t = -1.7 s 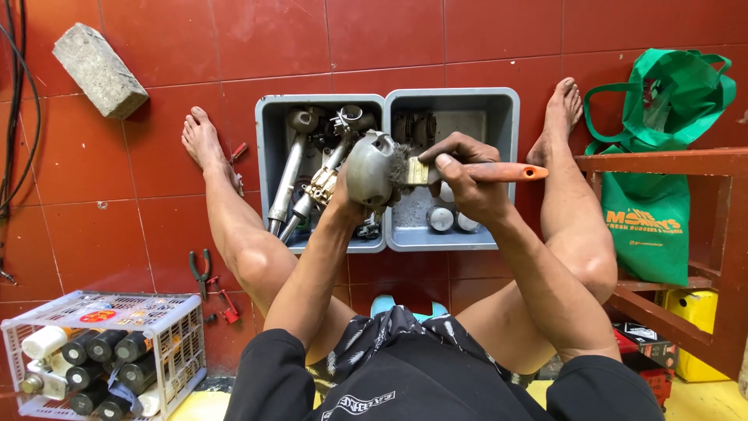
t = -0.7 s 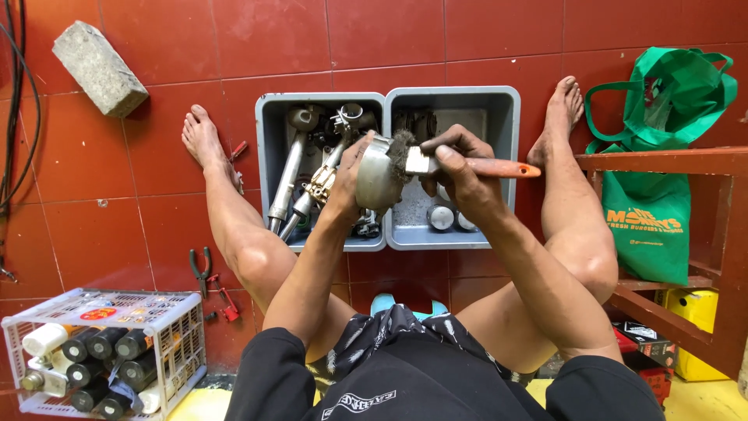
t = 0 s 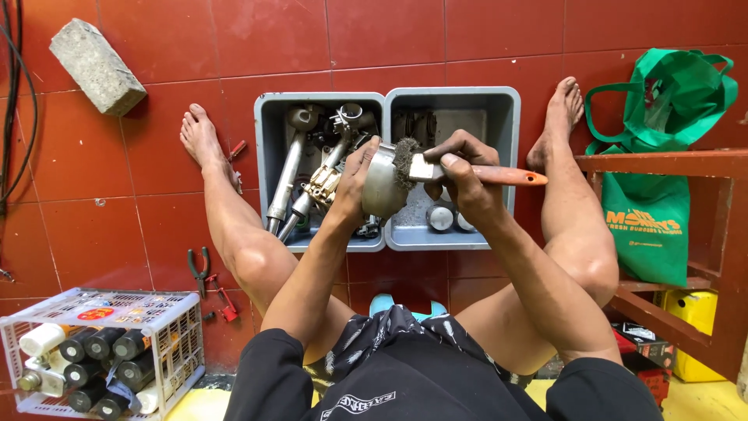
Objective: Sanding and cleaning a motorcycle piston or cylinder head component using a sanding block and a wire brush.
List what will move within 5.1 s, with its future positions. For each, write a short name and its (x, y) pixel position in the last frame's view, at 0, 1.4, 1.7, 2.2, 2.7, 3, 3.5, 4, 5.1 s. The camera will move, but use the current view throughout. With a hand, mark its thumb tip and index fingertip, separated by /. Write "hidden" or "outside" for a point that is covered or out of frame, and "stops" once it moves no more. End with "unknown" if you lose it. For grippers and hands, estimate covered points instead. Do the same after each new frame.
domed gray metal motorcycle part: (383, 180) (373, 162) (371, 155) (365, 154) (380, 158) (390, 166) (366, 156) (367, 169) (375, 178)
orange-handled brush: (467, 172) (433, 191) (419, 212) (411, 226) (410, 200) (432, 180) (458, 164) (439, 196) (453, 187)
left hand: (380, 141)/(399, 163) (359, 131)/(379, 147) (354, 128)/(381, 143) (340, 126)/(361, 138) (374, 136)/(373, 149) (387, 148)/(382, 154) (355, 122)/(378, 140) (373, 126)/(393, 147) (370, 136)/(382, 159)
right hand: (446, 156)/(427, 159) (410, 177)/(404, 168) (389, 200)/(381, 197) (378, 211)/(377, 214) (391, 189)/(396, 184) (409, 166)/(406, 161) (428, 154)/(413, 154) (409, 177)/(405, 170) (431, 163)/(426, 161)

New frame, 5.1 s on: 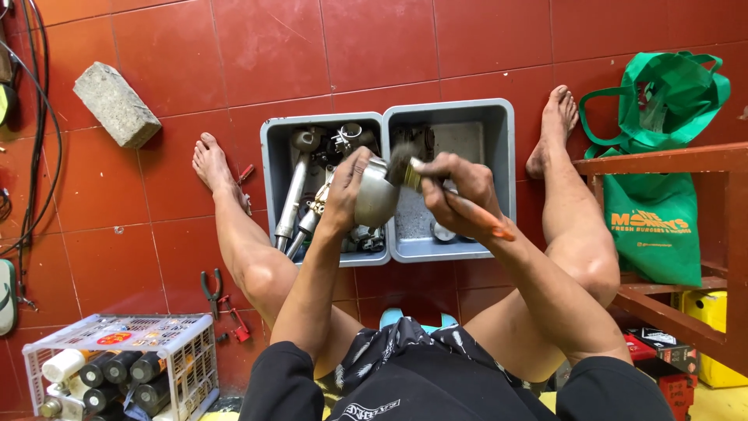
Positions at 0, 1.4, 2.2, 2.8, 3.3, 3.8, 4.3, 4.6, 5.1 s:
domed gray metal motorcycle part: (375, 193) (357, 173) (383, 176) (404, 182) (404, 184) (382, 184) (384, 192) (381, 180) (384, 177)
orange-handled brush: (448, 198) (437, 198) (408, 182) (442, 163) (443, 163) (434, 186) (447, 195) (439, 203) (435, 201)
left hand: (368, 154)/(381, 174) (355, 155)/(377, 166) (379, 156)/(384, 148) (376, 154)/(407, 162) (384, 165)/(414, 192) (360, 145)/(405, 167) (375, 149)/(405, 188) (361, 157)/(400, 159) (366, 155)/(403, 169)
right hand: (425, 175)/(421, 174) (413, 180)/(408, 172) (376, 195)/(384, 165) (420, 164)/(414, 140) (426, 162)/(420, 140) (424, 176)/(409, 148) (430, 183)/(408, 163) (419, 193)/(396, 190) (421, 190)/(399, 178)

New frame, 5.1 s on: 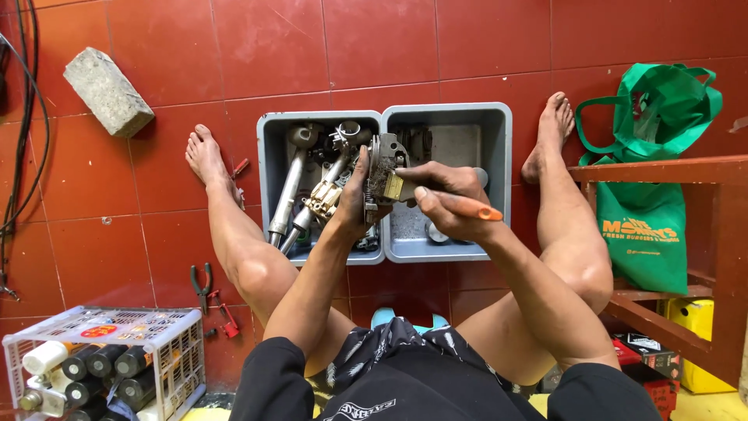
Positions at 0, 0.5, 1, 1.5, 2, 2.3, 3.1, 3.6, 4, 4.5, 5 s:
domed gray metal motorcycle part: (382, 173) (391, 178) (374, 164) (372, 161) (387, 164) (370, 160) (374, 162) (359, 160) (377, 163) (371, 158) (378, 162)
orange-handled brush: (435, 199) (475, 159) (445, 189) (411, 193) (440, 165) (411, 198) (425, 196) (409, 202) (428, 173) (441, 162) (432, 196)
left hand: (365, 151)/(402, 166) (371, 147)/(409, 159) (363, 141)/(385, 133) (364, 138)/(375, 135) (382, 142)/(399, 135) (357, 133)/(381, 128) (358, 133)/(378, 125) (344, 132)/(362, 126) (371, 136)/(390, 129) (359, 136)/(377, 131) (359, 138)/(373, 128)
right hand: (420, 187)/(398, 175) (464, 144)/(448, 123) (427, 183)/(408, 181) (405, 190)/(395, 171) (422, 164)/(425, 130) (400, 200)/(388, 180) (414, 198)/(402, 189) (396, 204)/(383, 186) (408, 174)/(401, 150) (424, 165)/(416, 138) (419, 199)/(407, 189)

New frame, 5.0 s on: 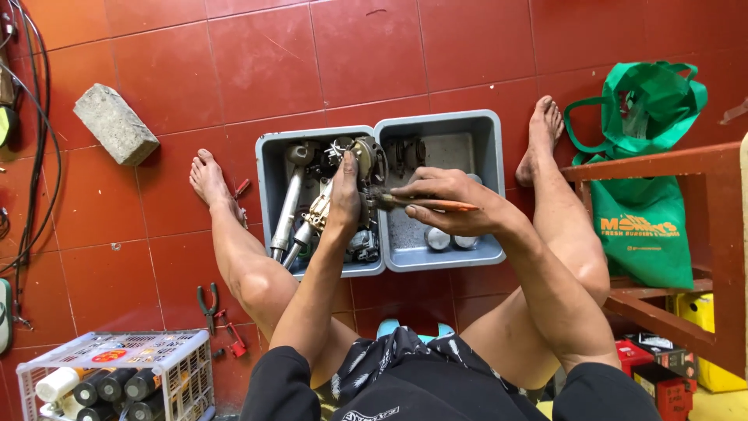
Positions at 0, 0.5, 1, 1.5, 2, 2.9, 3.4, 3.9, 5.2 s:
domed gray metal motorcycle part: (369, 174) (373, 182) (363, 178) (372, 179) (378, 185) (362, 181) (357, 180) (365, 184) (387, 189)
orange-handled brush: (421, 203) (436, 183) (422, 199) (431, 194) (435, 179) (448, 166) (436, 184) (441, 185) (435, 195)
left hand: (349, 152)/(363, 143) (364, 161)/(379, 151) (345, 157)/(356, 152) (364, 159)/(371, 152) (370, 156)/(387, 156) (328, 153)/(388, 156) (323, 149)/(373, 152) (338, 159)/(382, 148) (359, 166)/(397, 167)
right hand: (408, 207)/(396, 197) (415, 174)/(402, 164) (405, 188)/(391, 180) (408, 186)/(396, 175) (413, 178)/(403, 166) (431, 157)/(414, 142) (417, 173)/(401, 166) (419, 176)/(405, 172) (417, 188)/(398, 187)

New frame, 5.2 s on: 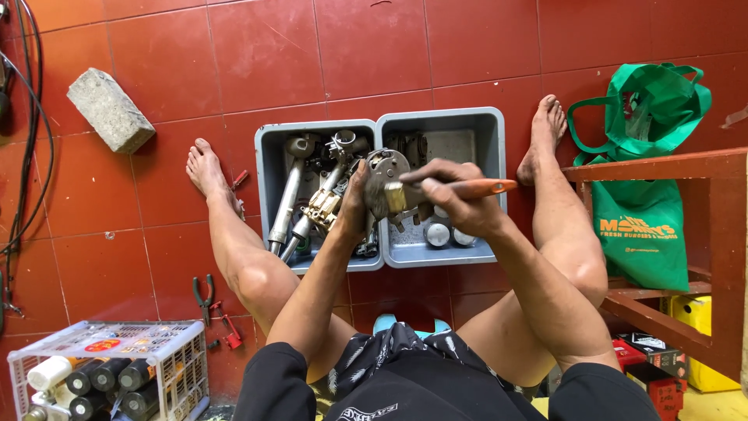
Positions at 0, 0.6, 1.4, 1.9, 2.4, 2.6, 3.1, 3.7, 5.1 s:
domed gray metal motorcycle part: (390, 185) (375, 176) (392, 189) (388, 188) (387, 197) (384, 193) (383, 187) (392, 196) (392, 193)
orange-handled brush: (441, 192) (424, 203) (436, 189) (436, 189) (459, 170) (460, 175) (463, 170) (465, 164) (477, 155)
left hand: (363, 160)/(401, 162) (349, 149)/(372, 144) (372, 156)/(410, 168) (360, 153)/(394, 177) (366, 173)/(393, 165) (362, 170)/(387, 158) (369, 172)/(395, 163) (377, 181)/(406, 174) (377, 178)/(400, 177)
right hand: (424, 184)/(403, 183) (409, 197)/(393, 191) (420, 177)/(401, 172) (422, 173)/(402, 169) (447, 153)/(424, 151) (446, 163)/(425, 156) (452, 155)/(432, 146) (450, 150)/(434, 139) (472, 144)/(457, 123)

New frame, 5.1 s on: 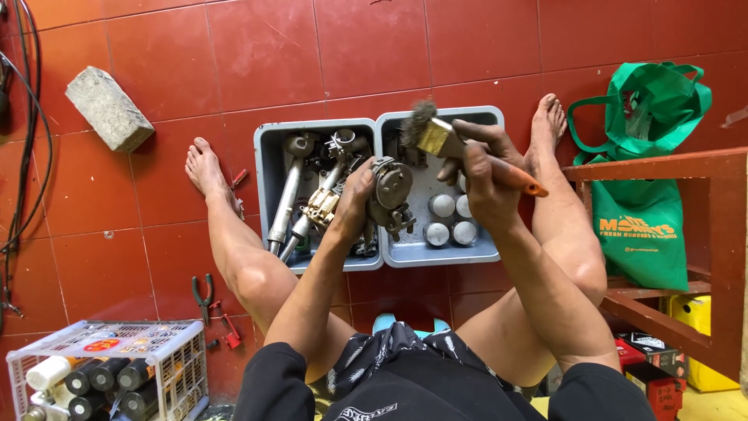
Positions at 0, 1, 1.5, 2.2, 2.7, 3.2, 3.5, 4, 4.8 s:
domed gray metal motorcycle part: (390, 193) (391, 194) (377, 183) (381, 186) (375, 178) (380, 186) (390, 189) (386, 184) (381, 174)
orange-handled brush: (476, 156) (452, 169) (436, 188) (440, 174) (421, 196) (438, 182) (456, 165) (441, 175) (443, 186)
left hand: (376, 178)/(398, 177) (376, 171)/(400, 175) (357, 162)/(387, 157) (361, 160)/(388, 157) (355, 150)/(384, 157) (375, 162)/(381, 173) (392, 168)/(394, 178) (378, 151)/(385, 172) (373, 146)/(381, 164)
right hand: (471, 144)/(456, 122) (439, 156)/(423, 141) (418, 178)/(400, 177) (426, 163)/(408, 150) (403, 192)/(385, 190) (424, 172)/(406, 165) (442, 150)/(427, 135) (422, 167)/(404, 154) (425, 177)/(413, 176)

